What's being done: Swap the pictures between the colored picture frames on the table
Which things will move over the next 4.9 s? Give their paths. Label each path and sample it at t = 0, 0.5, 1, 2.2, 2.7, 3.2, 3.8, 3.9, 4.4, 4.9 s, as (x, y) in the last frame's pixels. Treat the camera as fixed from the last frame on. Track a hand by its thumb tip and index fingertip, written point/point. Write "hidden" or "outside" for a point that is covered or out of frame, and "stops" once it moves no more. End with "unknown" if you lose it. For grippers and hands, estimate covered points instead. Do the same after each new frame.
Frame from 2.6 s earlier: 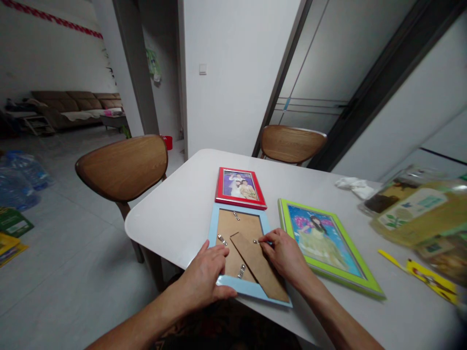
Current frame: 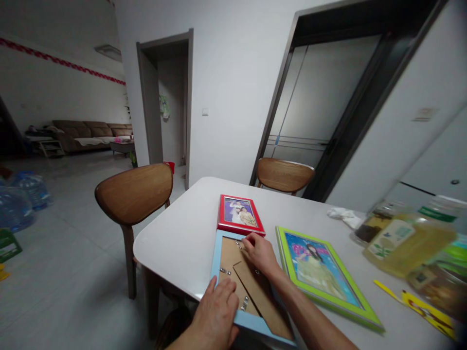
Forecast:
light blue picture frame: (244, 276) (251, 261) (236, 274) (237, 284) (270, 270) (299, 267) (327, 263) (325, 264) (323, 253) (323, 253)
brown backing board of the blue frame: (244, 274) (252, 261) (236, 273) (237, 283) (271, 270) hidden hidden hidden hidden hidden
larger red picture frame: (240, 213) (240, 213) (240, 213) (240, 213) (240, 213) (240, 213) (240, 213) (240, 213) (240, 213) (245, 221)
purple wedding photo with cream back: (240, 212) (240, 212) (240, 212) (240, 212) (240, 212) (240, 212) (240, 212) (240, 212) (240, 212) (245, 221)
left hand: (238, 335)/(239, 305) (235, 315)/(243, 298) (224, 327)/(232, 307) (208, 273)/(215, 257) (241, 263)/(233, 246) (314, 262)/(317, 254) (309, 285)/(304, 267) (306, 292)/(300, 261) (269, 249)/(268, 227) (240, 245)/(240, 237)
right hand: (246, 239)/(246, 244) (276, 253)/(271, 249) (240, 244)/(238, 245) (264, 252)/(264, 249) unknown

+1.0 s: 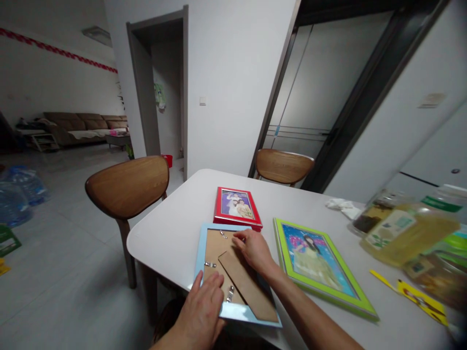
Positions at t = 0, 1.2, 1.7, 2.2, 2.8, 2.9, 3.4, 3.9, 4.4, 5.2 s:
light blue picture frame: (231, 266) (232, 277) (265, 263) (295, 258) (324, 254) (321, 255) (320, 244) stops
brown backing board of the blue frame: (231, 265) (232, 276) (266, 263) hidden hidden hidden hidden hidden hidden hidden
larger red picture frame: (237, 205) (237, 205) (237, 205) (237, 205) (237, 205) (237, 205) (237, 205) (242, 213) (252, 254) (237, 261)
purple wedding photo with cream back: (237, 204) (237, 204) (237, 204) (237, 204) (237, 204) (237, 204) (237, 204) (241, 213) hidden hidden
left hand: (218, 320)/(227, 299) (203, 266)/(210, 250) (235, 256)/(228, 239) (311, 255)/(315, 246) (305, 277)/(300, 258) (302, 283)/(297, 252) (266, 240)/(265, 218) (236, 238)/(236, 229) (249, 235)/(242, 218) (209, 256)/(209, 234)
right hand: (236, 237)/(234, 237) (260, 244)/(260, 241) unknown

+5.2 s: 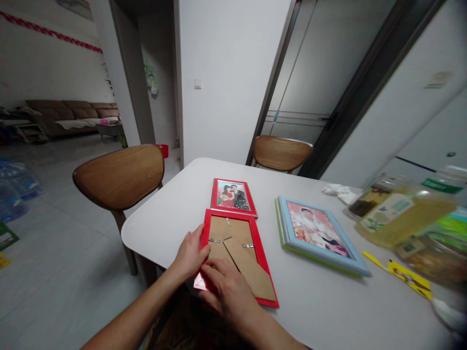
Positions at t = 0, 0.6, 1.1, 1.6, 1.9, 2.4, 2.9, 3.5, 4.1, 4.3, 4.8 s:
larger red picture frame: (233, 251) (231, 246) (231, 246) (231, 246) (231, 246) (231, 246) (231, 246) (231, 246) (244, 254) (248, 252) (244, 254)
brown backing board of the larger red frame: (233, 250) (230, 245) (230, 245) (230, 245) (230, 245) (230, 245) (230, 245) (207, 236) (181, 239) (172, 237) (172, 237)
purple wedding photo with cream back: hidden hidden hidden hidden hidden hidden hidden (243, 248) (244, 251) (245, 245) (210, 234)
left hand: (206, 245)/(206, 223) (209, 235)/(211, 215) (207, 247)/(206, 224) (207, 247)/(206, 223) (207, 246)/(208, 223) (207, 245)/(208, 223) (215, 246)/(211, 226) (190, 224)/(187, 230) (173, 228)/(170, 220) (230, 265)/(226, 234) (200, 246)/(203, 225)
right hand: (207, 288)/(201, 269) (250, 239)/(245, 238) (214, 233)/(214, 237) (232, 270)/(223, 264) (228, 246)/(224, 240) (228, 221)/(227, 216) (241, 253)/(239, 241) (254, 241)/(255, 230) (267, 249)/(270, 230) (267, 244)/(274, 227) (266, 245)/(271, 230)

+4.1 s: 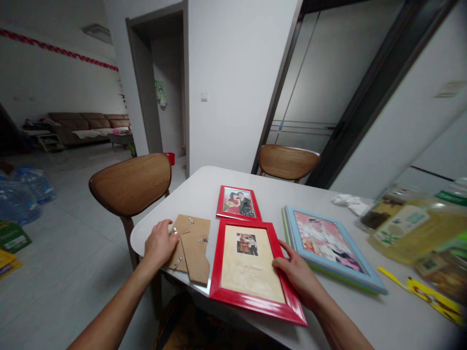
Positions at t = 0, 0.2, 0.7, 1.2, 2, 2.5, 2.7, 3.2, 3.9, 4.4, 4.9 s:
brown backing board of the larger red frame: (188, 246) (182, 242) (182, 242) (182, 242) (182, 242) (182, 242) (182, 242) (182, 242) (182, 242) (184, 243) (226, 241)
purple wedding photo with cream back: (250, 261) (251, 254) (217, 242) (213, 251) (213, 251) (223, 238) (233, 226) (256, 257) (250, 262) stops
left hand: (180, 234)/(178, 227) (237, 274)/(232, 243) (207, 253)/(210, 233) (194, 263)/(194, 251) (214, 285)/(223, 258) (221, 273)/(236, 242) (222, 252)/(227, 233) (228, 269)/(224, 244) (233, 295)/(231, 264) (168, 277)/(174, 254) (215, 276)/(212, 250)
right hand: (274, 260)/(277, 240) (273, 254)/(281, 237) (273, 255)/(278, 241) (273, 259)/(276, 248) (229, 247)/(226, 236) (241, 228)/(240, 216) (251, 231)/(250, 222) (271, 246)/(264, 234) (262, 243)/(266, 244) (187, 277)/(193, 256) (248, 272)/(242, 250)

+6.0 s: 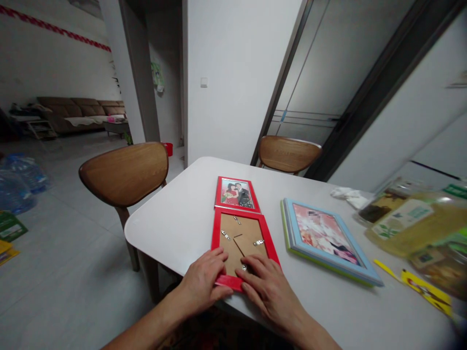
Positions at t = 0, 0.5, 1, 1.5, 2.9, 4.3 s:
larger red picture frame: (243, 248) (243, 248) (243, 248) (243, 248) (252, 233) (327, 227)
brown backing board of the larger red frame: (243, 246) (243, 246) (243, 246) (243, 246) (251, 232) hidden
left hand: (232, 294)/(228, 277) (227, 291)/(226, 274) (226, 291)/(225, 276) (230, 291)/(229, 267) (233, 271)/(227, 261) (275, 223)/(265, 207)
right hand: (245, 284)/(235, 273) (255, 264)/(248, 252) (260, 245)/(258, 249) (225, 238)/(224, 241) (270, 241)/(259, 236) (343, 225)/(338, 215)

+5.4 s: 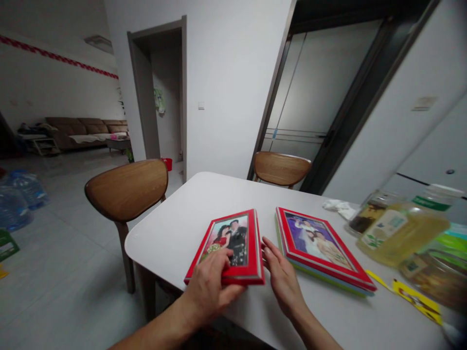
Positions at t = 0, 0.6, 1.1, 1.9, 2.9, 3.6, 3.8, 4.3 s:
left hand: (238, 283)/(234, 267) (212, 263)/(206, 239) (216, 271)/(217, 253) (224, 273)/(220, 256) (223, 273)/(219, 252) (223, 272)/(221, 254) (224, 271)/(222, 251) (227, 264)/(223, 242)
right hand: (263, 248)/(260, 236) (233, 258)/(230, 246) (228, 258)/(222, 256) (220, 228)/(220, 230) (243, 230)/(240, 231) (233, 226)/(231, 219) (229, 246)/(234, 238) (240, 241)/(239, 233)

